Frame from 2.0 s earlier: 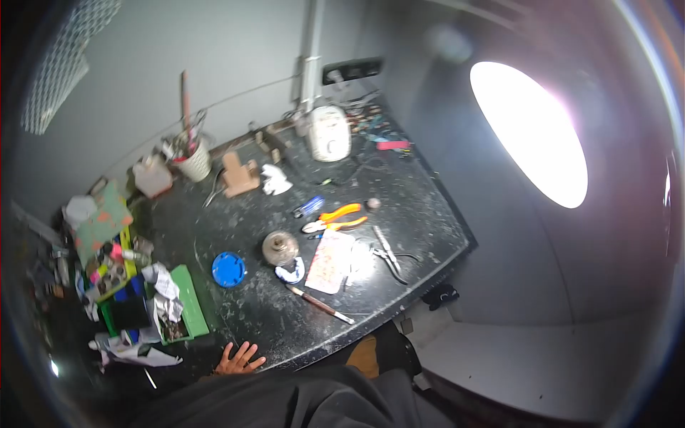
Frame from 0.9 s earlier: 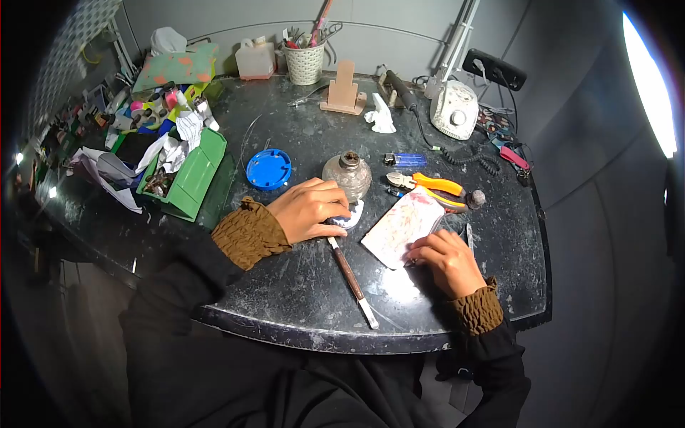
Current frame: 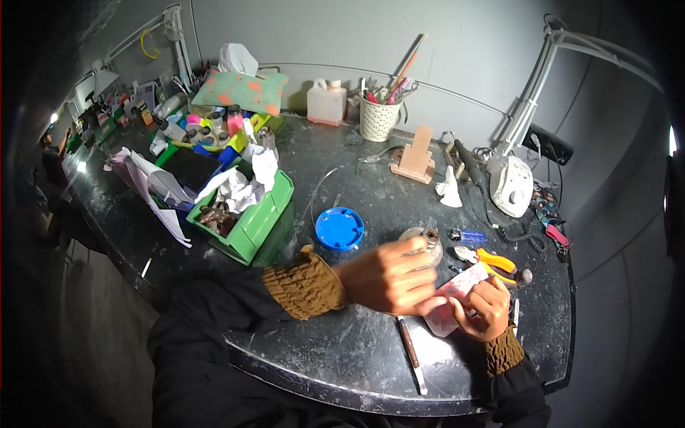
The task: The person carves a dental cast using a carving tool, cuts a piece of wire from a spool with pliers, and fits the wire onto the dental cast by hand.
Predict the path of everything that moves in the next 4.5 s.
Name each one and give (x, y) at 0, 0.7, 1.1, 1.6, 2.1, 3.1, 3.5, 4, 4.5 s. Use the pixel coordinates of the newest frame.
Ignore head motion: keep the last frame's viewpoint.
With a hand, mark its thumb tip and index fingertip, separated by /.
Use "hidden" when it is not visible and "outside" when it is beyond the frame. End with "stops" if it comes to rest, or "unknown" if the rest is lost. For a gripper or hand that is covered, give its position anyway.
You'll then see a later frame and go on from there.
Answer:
pale blue dental cast: (415, 291) (415, 291) (415, 291) (415, 291) (415, 294) (413, 347) (414, 339) (385, 319) (383, 314)
left hand: (438, 294)/(418, 285) (545, 220)/(525, 207) (552, 278)/(534, 275) (441, 294)/(438, 286) (397, 304)/(413, 294) (415, 363)/(427, 330) (413, 369)/(420, 303) (403, 340)/(406, 281) (384, 319)/(409, 282)
right hand: (452, 302)/(466, 306) (449, 315)/(462, 320) (445, 321)/(462, 326) (449, 316)/(461, 317) (431, 317)/(429, 297) (434, 345)/(442, 326) (436, 349)/(443, 333) (483, 304)/(494, 295) (519, 328)/(529, 329)

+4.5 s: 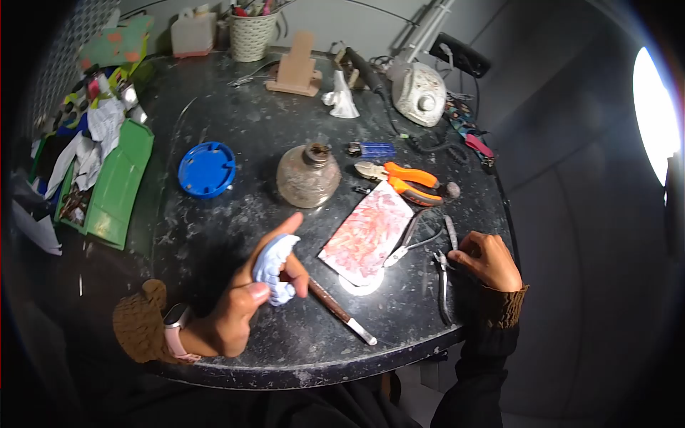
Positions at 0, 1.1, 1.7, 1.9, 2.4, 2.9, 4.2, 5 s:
pale blue dental cast: (274, 270) (305, 317) (314, 334) (314, 335) (318, 337) (318, 339) (320, 345) (325, 348)
thin metal carving tool: (454, 240) (354, 281) (356, 328) (357, 337) (357, 343) (356, 354) (369, 350) (365, 345)
left hand: (265, 285)/(295, 219) (276, 329)/(323, 270) (279, 347)/(324, 285) (280, 347)/(321, 285) (285, 346)/(320, 288) (290, 351)/(319, 289) (294, 363)/(321, 290) (296, 363)/(322, 295)
right hand: (456, 252)/(468, 252) (371, 304)/(363, 293) (358, 351)/(343, 341) (345, 358)/(344, 349) (342, 362)/(345, 353) (344, 360)/(352, 359) (356, 358)/(367, 358) (351, 357)/(359, 357)

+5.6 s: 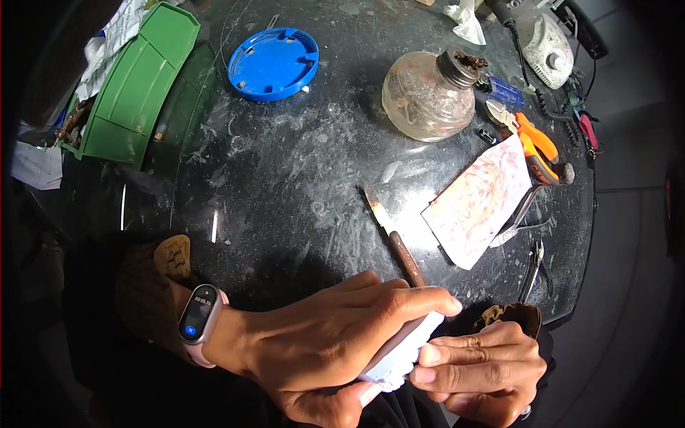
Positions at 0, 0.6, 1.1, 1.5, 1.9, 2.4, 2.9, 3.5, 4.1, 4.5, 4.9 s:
pale blue dental cast: (400, 353) (402, 356) (397, 351) (402, 351) (399, 348) (398, 342) (402, 340) (404, 341) (405, 330) (403, 329) (396, 334)
thin metal carving tool: (467, 394) (468, 397) (460, 396) (470, 391) (464, 393) (464, 391) (471, 385) (479, 381) (475, 385) (464, 392) (439, 389)
left hand: (366, 394)/(434, 302) (364, 395)/(437, 304) (366, 392)/(434, 296) (369, 390)/(442, 296) (370, 392)/(436, 299) (371, 386)/(434, 291) (371, 382)/(438, 288) (370, 387)/(442, 290) (373, 375)/(429, 271) (376, 373)/(429, 271) (372, 380)/(419, 287)
right hand: (444, 391)/(465, 393) (443, 390)/(467, 391) (442, 377)/(439, 377) (441, 385)/(459, 393) (431, 390)/(456, 390) (430, 382)/(458, 387) (435, 385)/(462, 391) (444, 383)/(463, 386) (433, 388)/(461, 383) (441, 387)/(461, 385) (444, 400)/(421, 389)

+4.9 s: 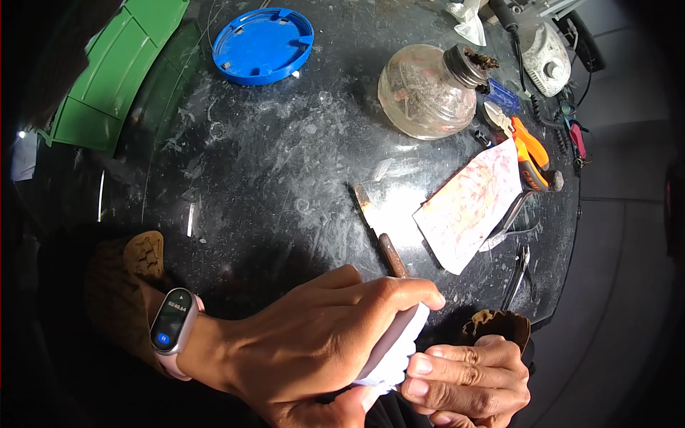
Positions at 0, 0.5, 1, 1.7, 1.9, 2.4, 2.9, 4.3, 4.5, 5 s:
pale blue dental cast: (394, 349) (403, 340) (400, 338) (402, 355) (402, 355) (400, 364) (403, 338) (393, 351) (396, 355) (398, 347)
thin metal carving tool: (437, 401) (400, 397) (418, 389) (436, 379) (423, 372) (468, 396) (488, 381) hidden hidden hidden
left hand: (370, 398)/(417, 298) (371, 385)/(442, 289) (377, 387)/(439, 288) (360, 400)/(434, 294) (358, 394)/(430, 296) (371, 399)/(439, 306) (367, 398)/(425, 281) (368, 383)/(421, 310) (367, 390)/(424, 311) (374, 386)/(434, 288)
right hand: (442, 411)/(421, 404) outside/(422, 402) (434, 392)/(417, 383) (436, 393)/(464, 392) (436, 388)/(464, 386) (422, 393)/(460, 393) (449, 392)/(479, 385) (441, 383)/(446, 381) (434, 396)/(469, 400) (442, 395)/(441, 391)

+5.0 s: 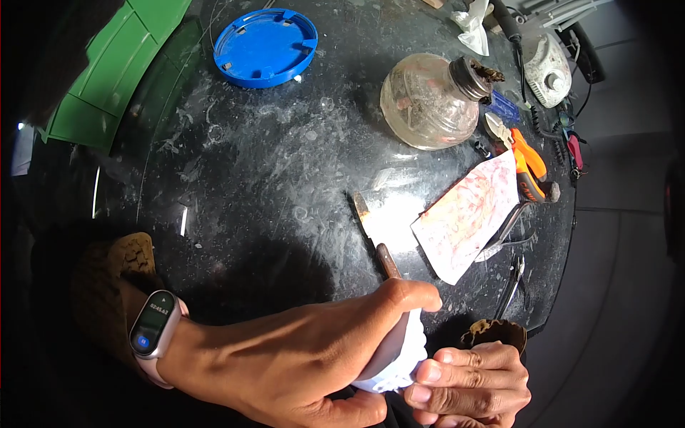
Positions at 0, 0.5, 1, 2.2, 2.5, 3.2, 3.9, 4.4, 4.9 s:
pale blue dental cast: (395, 358) (400, 357) (398, 356) (388, 364) (384, 375) (386, 372) (386, 371) (385, 375) (380, 380)
thin metal carving tool: hidden (483, 395) (487, 392) (504, 392) (495, 390) (492, 392) (468, 401) (455, 414) (447, 416)
left hand: (371, 395)/(432, 301) (372, 382)/(453, 302) (379, 404)/(412, 292) (394, 414)/(445, 322) outside/(443, 324) outside/(442, 352) outside/(406, 358) outside/(396, 359) outside/(398, 359)
right hand: (437, 405)/(437, 401) (443, 396)/(465, 392) (450, 410)/(471, 400) (442, 400)/(555, 369) (433, 391)/(556, 368) (437, 397)/(522, 378) (427, 409)/(454, 407) (425, 424)/(440, 406) (426, 423)/(438, 409)

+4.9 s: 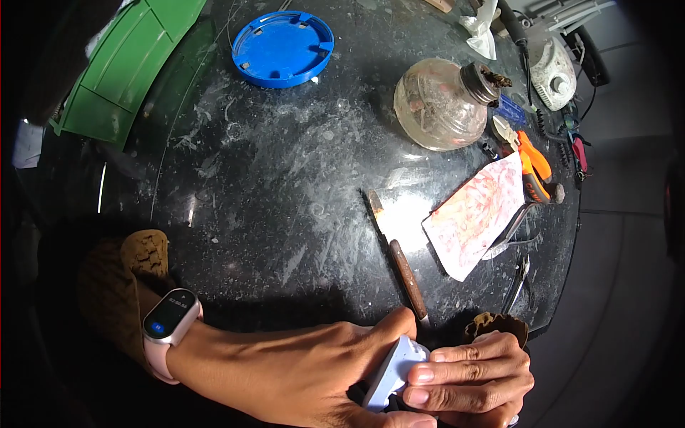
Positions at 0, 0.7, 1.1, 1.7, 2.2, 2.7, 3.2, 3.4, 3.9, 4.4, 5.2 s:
pale blue dental cast: (394, 371) (394, 371) (397, 372) (394, 369) (398, 359) (403, 358) (404, 350) (402, 347) (418, 345) (424, 338) (420, 342)
thin metal carving tool: (458, 407) (464, 404) (470, 407) (467, 407) (543, 328) (542, 336) (535, 335) (532, 336) (520, 335) (521, 332) (512, 342)
left hand: outside/(411, 351) (407, 426)/(424, 338) (410, 427)/(419, 351) (408, 424)/(413, 349) outside/(452, 344) outside/(459, 352) outside/(436, 324) outside/(436, 324) (432, 424)/(440, 302) (433, 362)/(430, 329) (415, 339)/(421, 354)
right hand: (439, 413)/(449, 399) (433, 405)/(453, 399) (427, 396)/(438, 397) (425, 391)/(442, 394) (521, 346)/(551, 314) (524, 351)/(547, 324) (518, 350)/(541, 321) (515, 353)/(537, 321) (466, 347)/(498, 327) (461, 337)/(500, 324) (449, 351)/(485, 332)

